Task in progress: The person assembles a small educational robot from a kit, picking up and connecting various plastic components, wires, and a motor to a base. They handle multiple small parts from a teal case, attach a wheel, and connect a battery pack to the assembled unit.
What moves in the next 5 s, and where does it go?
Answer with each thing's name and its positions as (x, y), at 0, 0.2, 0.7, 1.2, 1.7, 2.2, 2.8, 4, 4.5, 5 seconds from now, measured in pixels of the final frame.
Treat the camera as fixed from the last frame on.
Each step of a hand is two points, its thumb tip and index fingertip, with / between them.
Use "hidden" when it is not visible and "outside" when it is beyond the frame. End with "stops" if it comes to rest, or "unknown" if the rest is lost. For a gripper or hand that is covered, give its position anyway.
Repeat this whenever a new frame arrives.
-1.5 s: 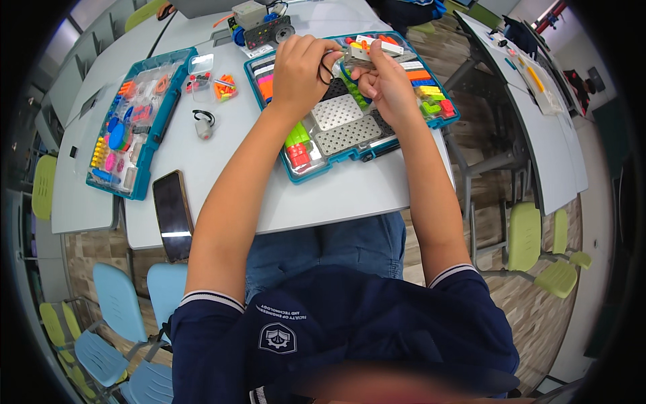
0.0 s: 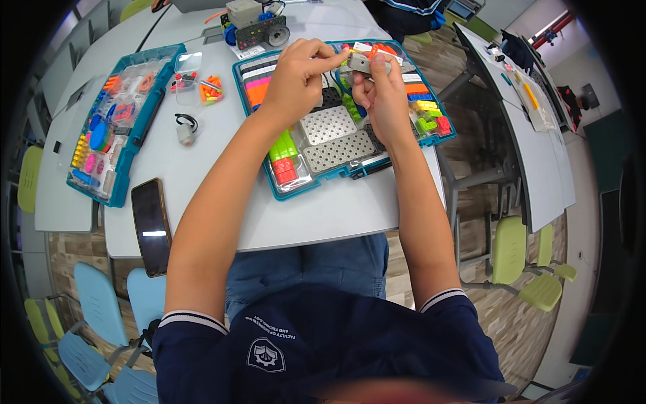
small gray module with orange pins: (365, 64) (366, 63) (358, 63) (359, 64) (358, 65) (358, 66) (360, 65) (351, 72) (355, 82) (351, 81)
gray motor block with black cable: hidden (317, 99) (300, 98) stops
left hand: (314, 71)/(353, 53) (315, 72)/(352, 53) (333, 60)/(337, 54) (336, 60)/(332, 57) (338, 60)/(332, 55) (337, 60)/(332, 55) (294, 37)/(279, 27) outside unknown
right hand: (379, 51)/(362, 55) (379, 52)/(363, 56) (375, 50)/(359, 53) (362, 59)/(358, 55) (360, 60)/(355, 56) (360, 61)/(356, 55) (370, 55)/(360, 56) (359, 59)/(344, 60) (349, 79)/(342, 64) (351, 67)/(339, 65)

